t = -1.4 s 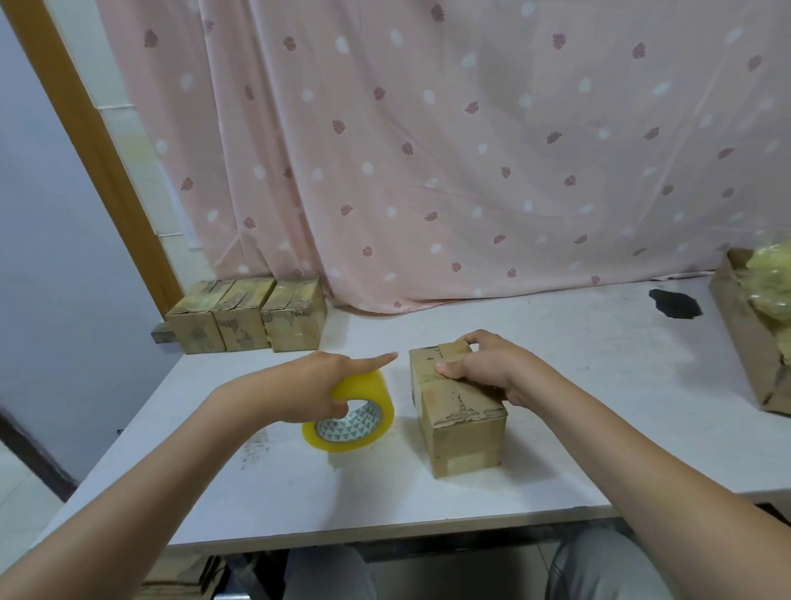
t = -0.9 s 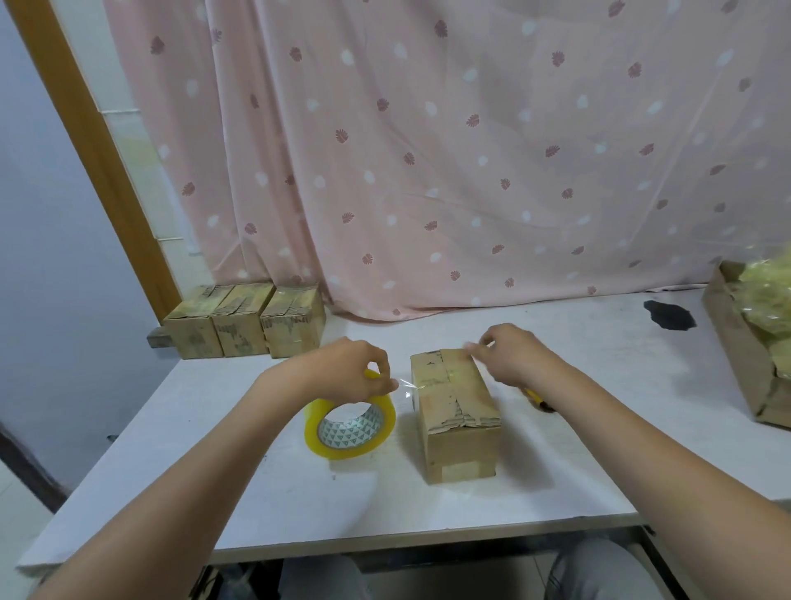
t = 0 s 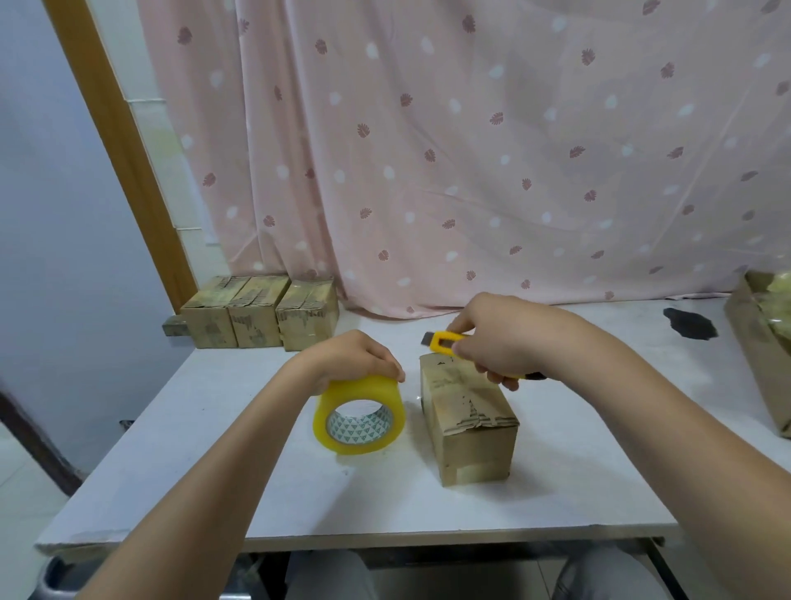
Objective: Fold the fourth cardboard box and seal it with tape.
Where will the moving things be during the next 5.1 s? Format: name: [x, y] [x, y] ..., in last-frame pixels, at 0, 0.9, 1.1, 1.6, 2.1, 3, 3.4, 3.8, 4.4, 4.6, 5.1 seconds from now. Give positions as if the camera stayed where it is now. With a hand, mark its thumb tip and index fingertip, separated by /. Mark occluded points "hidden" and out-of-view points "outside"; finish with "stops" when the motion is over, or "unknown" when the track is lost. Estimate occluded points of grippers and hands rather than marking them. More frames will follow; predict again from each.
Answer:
roll of yellowish packing tape: [358, 414] [361, 417] [361, 417] [360, 418] [358, 418] [350, 420] [347, 413] [348, 417] [357, 411] [353, 405] [338, 410]
yellow utility knife: [482, 355] [452, 378] [451, 386] [508, 349] [540, 394] stops
left hand: [403, 371]/[403, 376] [404, 374]/[407, 379] [400, 373]/[403, 381] [402, 372]/[402, 379] [398, 371]/[400, 380] [379, 367]/[380, 375] [365, 357]/[366, 366] [357, 356]/[361, 363] [338, 353]/[352, 367] [343, 364]/[344, 360] [364, 415]/[375, 391]
right hand: [469, 340]/[458, 352] [455, 371]/[454, 393] [445, 373]/[452, 395] [503, 333]/[491, 352] [521, 387]/[542, 380] [418, 384]/[438, 353] [410, 375]/[448, 338] [360, 370]/[362, 373] [352, 364]/[346, 365] [344, 371]/[343, 365] [436, 344]/[424, 337]

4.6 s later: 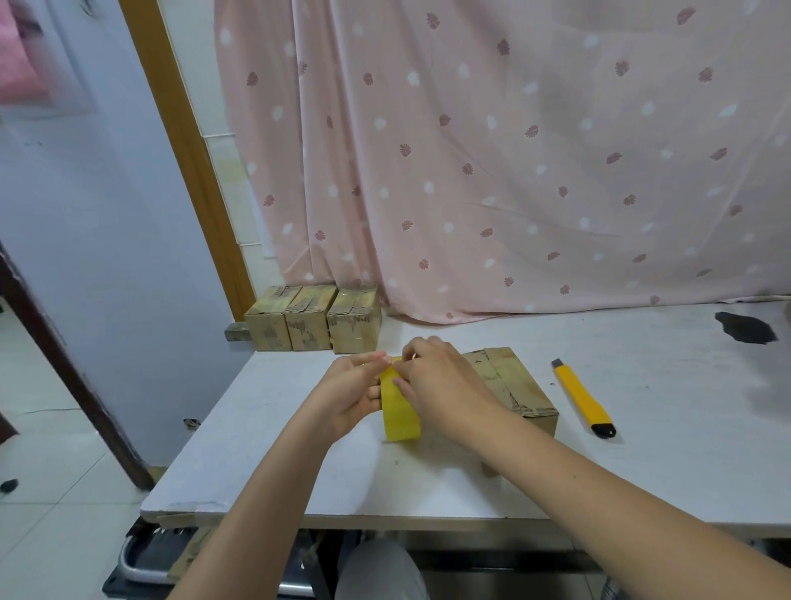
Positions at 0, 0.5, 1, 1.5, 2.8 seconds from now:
small brown cardboard box: [509, 405] [509, 405] [510, 413] [517, 408] [393, 305]
left hand: [392, 362]/[392, 359] [411, 410]/[421, 388] [439, 427]/[430, 408] [486, 377]/[476, 394] [395, 302]/[385, 289]
right hand: [395, 367]/[393, 362] [478, 344]/[466, 338] [520, 359]/[520, 360] [512, 372]/[527, 393] [396, 292]/[405, 301]

